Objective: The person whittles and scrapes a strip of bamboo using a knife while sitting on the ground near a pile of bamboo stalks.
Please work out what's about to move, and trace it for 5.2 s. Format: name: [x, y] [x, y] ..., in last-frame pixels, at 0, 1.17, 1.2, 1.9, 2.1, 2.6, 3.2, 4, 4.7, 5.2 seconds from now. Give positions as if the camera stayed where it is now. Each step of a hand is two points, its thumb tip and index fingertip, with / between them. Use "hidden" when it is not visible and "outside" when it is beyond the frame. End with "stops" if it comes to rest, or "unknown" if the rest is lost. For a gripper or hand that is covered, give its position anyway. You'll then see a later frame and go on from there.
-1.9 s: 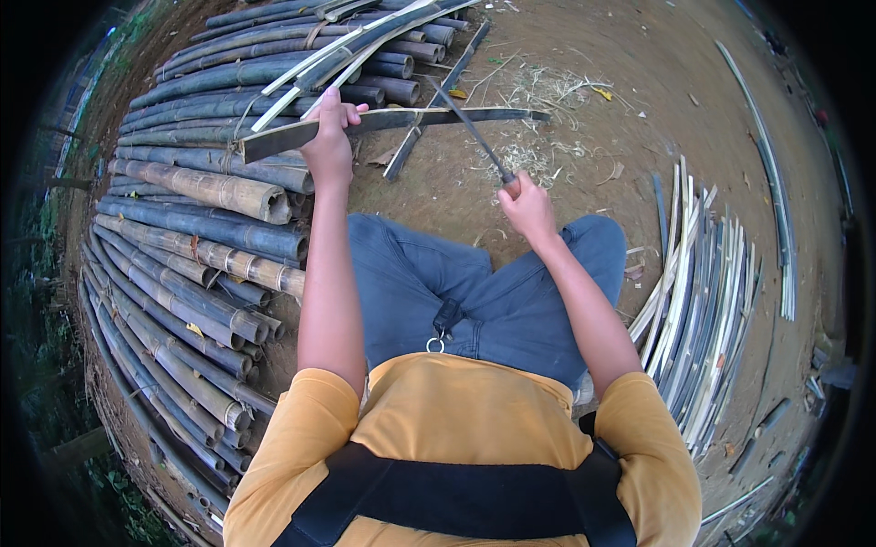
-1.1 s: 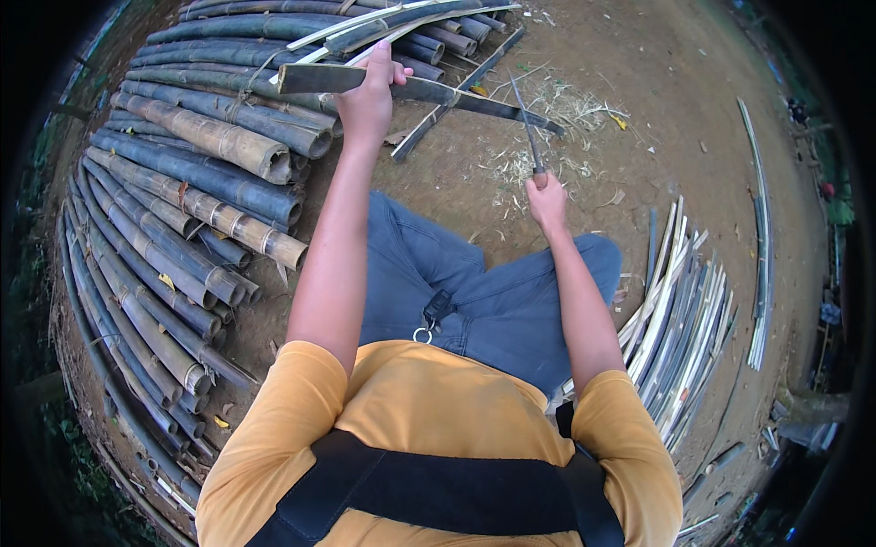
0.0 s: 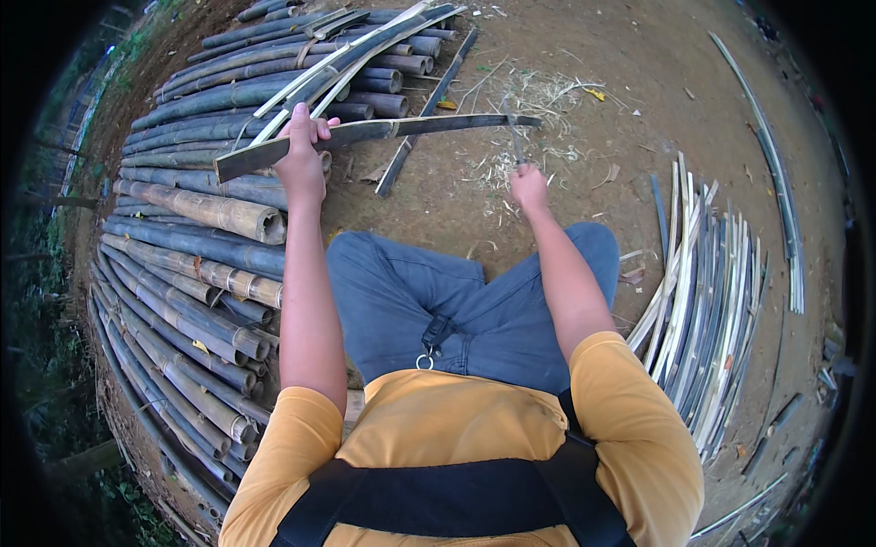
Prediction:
bamboo strip with dark skin and pale inner side: [397, 127] [390, 132] [389, 133] [391, 131] [392, 132] [388, 136] [392, 136] [380, 137] [386, 139] [390, 141]
long knife with wooden handle: [515, 135] [499, 128] [490, 126] [515, 136] [494, 128] [497, 128] [525, 141] [510, 134] [527, 143] [432, 147]
left hand: [295, 110]/[310, 139] [293, 115]/[307, 145] [293, 115]/[307, 145] [294, 114]/[305, 142] [291, 116]/[304, 141] [287, 123]/[297, 147] [289, 123]/[304, 148] [278, 129]/[291, 152] [288, 131]/[300, 159] [304, 123]/[326, 151]
right hand: [511, 171]/[520, 174] [504, 170]/[512, 171] [501, 171]/[509, 171] [508, 172]/[517, 173] [501, 171]/[508, 171] [504, 171]/[512, 174] [516, 172]/[520, 175] [511, 169]/[516, 172] [516, 172]/[519, 176] [461, 214]/[475, 216]

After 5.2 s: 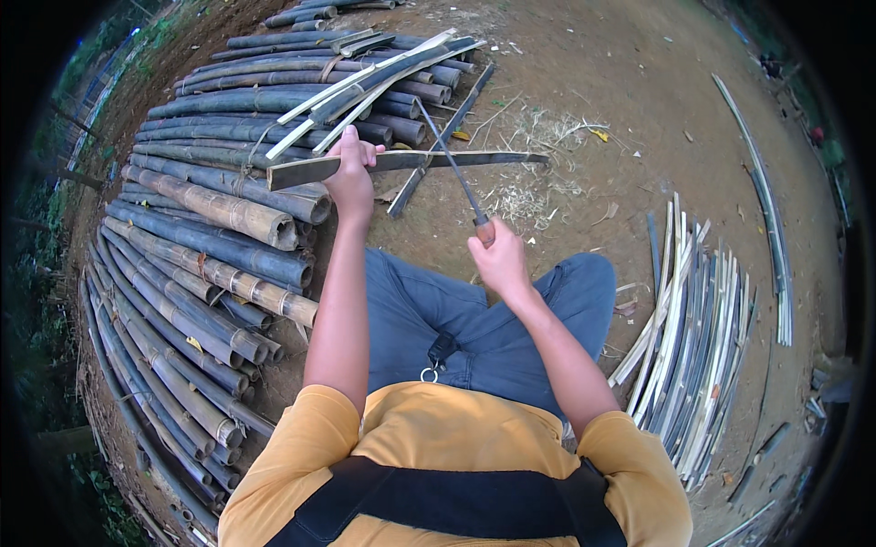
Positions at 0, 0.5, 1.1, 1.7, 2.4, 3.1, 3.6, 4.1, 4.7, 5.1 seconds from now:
bamboo strip with dark skin and pale inner side: [426, 159] [415, 161] [416, 157] [428, 161] [422, 151] [414, 152] [402, 166] [397, 165] [403, 160] [405, 157]
long knife with wooden handle: [457, 171] [435, 174] [448, 166] [491, 167] [495, 164] [490, 161] [511, 179] [457, 165] [487, 160] [494, 158]
left hand: [347, 128]/[364, 159] [338, 130]/[358, 154] [343, 123]/[363, 148] [359, 122]/[374, 151] [333, 121]/[348, 147] [325, 123]/[337, 144] [316, 147]/[325, 166] [313, 146]/[320, 167] [318, 140]/[327, 159] [319, 136]/[328, 156]
right hand: [477, 236]/[490, 239] [461, 232]/[473, 230] [479, 224]/[491, 224] [505, 217]/[516, 216] [503, 213]/[511, 214] [500, 209]/[507, 210] [508, 216]/[514, 216] [484, 211]/[492, 210] [507, 199]/[512, 200] [509, 199]/[514, 201]

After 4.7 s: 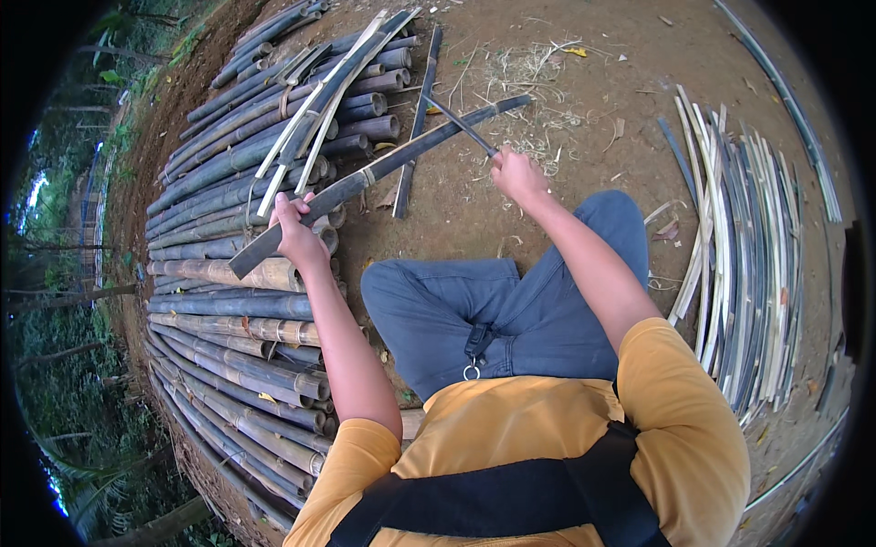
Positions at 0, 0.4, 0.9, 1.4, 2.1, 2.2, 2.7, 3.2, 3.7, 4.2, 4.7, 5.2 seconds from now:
long knife with wooden handle: [465, 129] [473, 123] [515, 125] [513, 121] [452, 136] [490, 129] [515, 124] [522, 123] [469, 122] [427, 170] [427, 165] [460, 152]
left hand: [277, 197]/[295, 209] [276, 193]/[294, 207] [277, 197]/[291, 210] [285, 194]/[304, 214] [277, 200]/[299, 209] [278, 203]/[297, 211] [276, 201]/[291, 209] [277, 195]/[293, 211] [298, 198]/[322, 218] [298, 193]/[324, 203] [299, 197]/[327, 209] [303, 191]/[326, 210]
right hand: [502, 161]/[509, 159] [505, 159]/[513, 158] [519, 153]/[525, 155] [523, 148]/[531, 152] [487, 179]/[496, 174] [505, 165]/[513, 164] [520, 155]/[527, 157] [524, 156]/[530, 158] [504, 178]/[515, 178] [477, 227]/[488, 215] [483, 218]/[493, 206] [503, 200]/[511, 192]

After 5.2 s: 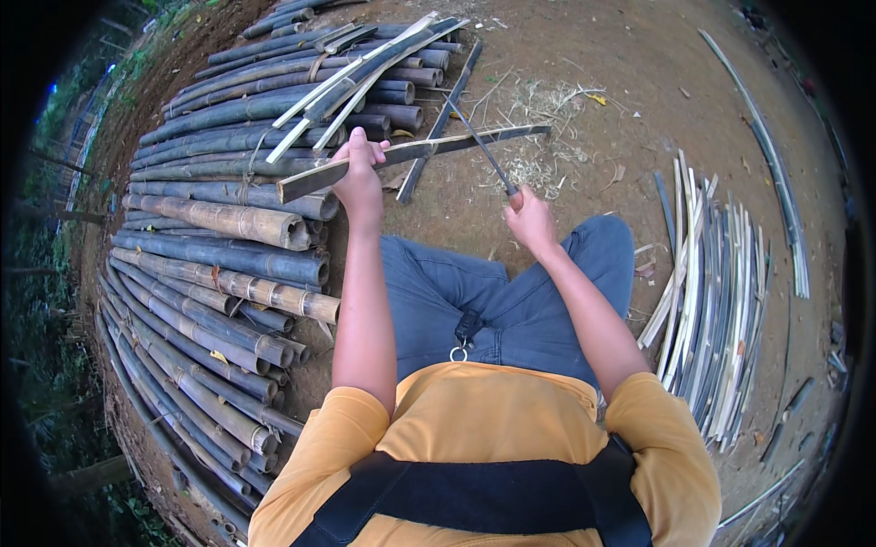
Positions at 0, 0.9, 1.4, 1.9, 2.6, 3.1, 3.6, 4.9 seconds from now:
bamboo strip with dark skin and pale inner side: [433, 146] [422, 145] [416, 147] [413, 149] [422, 156] [411, 157] [416, 143] [408, 156]
long knife with wooden handle: [486, 152] [505, 151] [506, 149] [529, 159] [502, 152] [523, 143] [459, 143] [504, 140]
left hand: [356, 131]/[371, 157] [335, 133]/[355, 152] [323, 139]/[342, 153] [320, 141]/[339, 156] [330, 153]/[346, 174] [321, 150]/[334, 166] [324, 134]/[337, 152] [320, 153]/[331, 169]
right hand: [513, 204]/[521, 200] [516, 202]/[524, 198] [514, 198]/[523, 194] [519, 196]/[526, 196] [521, 198]/[528, 195] [526, 174]/[531, 178] [494, 194]/[501, 189] [521, 177]/[526, 178]

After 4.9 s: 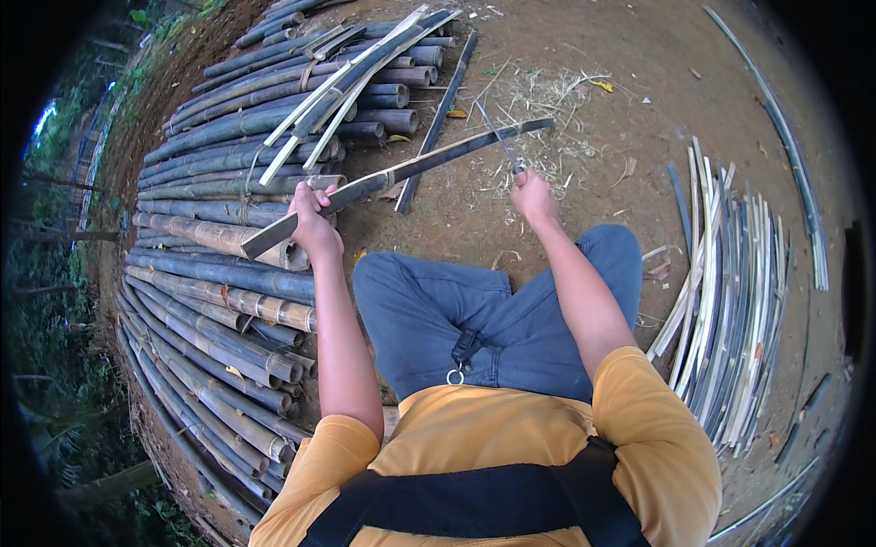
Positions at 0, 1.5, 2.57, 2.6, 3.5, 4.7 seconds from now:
bamboo strip with dark skin and pale inner side: [390, 176] [404, 192] [412, 187] [413, 186] [415, 182] [430, 186]
long knife with wooden handle: [501, 141] [464, 189] [454, 181] [454, 182] [435, 172] [467, 172]
left hand: [298, 185]/[311, 200] [358, 197]/[367, 221] [359, 202]/[366, 220] [359, 199]/[367, 217] [372, 179]/[381, 200] [362, 186]/[388, 192]
right hand: [521, 180]/[527, 181] [519, 249]/[528, 240] [518, 239]/[528, 236] [520, 239]/[529, 236] [511, 222]/[517, 220] [528, 242]/[535, 236]

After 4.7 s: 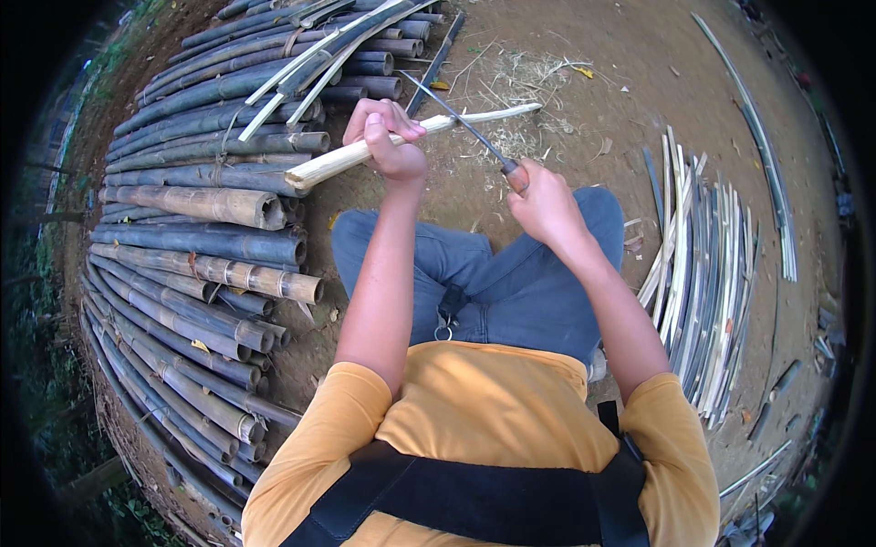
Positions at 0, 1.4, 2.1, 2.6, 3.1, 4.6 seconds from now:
bamboo strip with dark skin and pale inner side: [441, 123] [422, 130] [433, 135] [421, 120] [419, 118] [425, 111]
long knife with wooden handle: [465, 124] [477, 130] [498, 133] [501, 120] [516, 116] [530, 120]
left hand: [374, 116]/[397, 126] [351, 125]/[376, 132] [359, 135]/[382, 142] [328, 123]/[356, 128] [315, 124]/[342, 129] [313, 112]/[338, 119]
right hand: [522, 193]/[527, 189] [505, 187]/[512, 179] [516, 179]/[522, 178] [527, 155]/[530, 155] [543, 147]/[545, 149] [535, 148]/[538, 149]

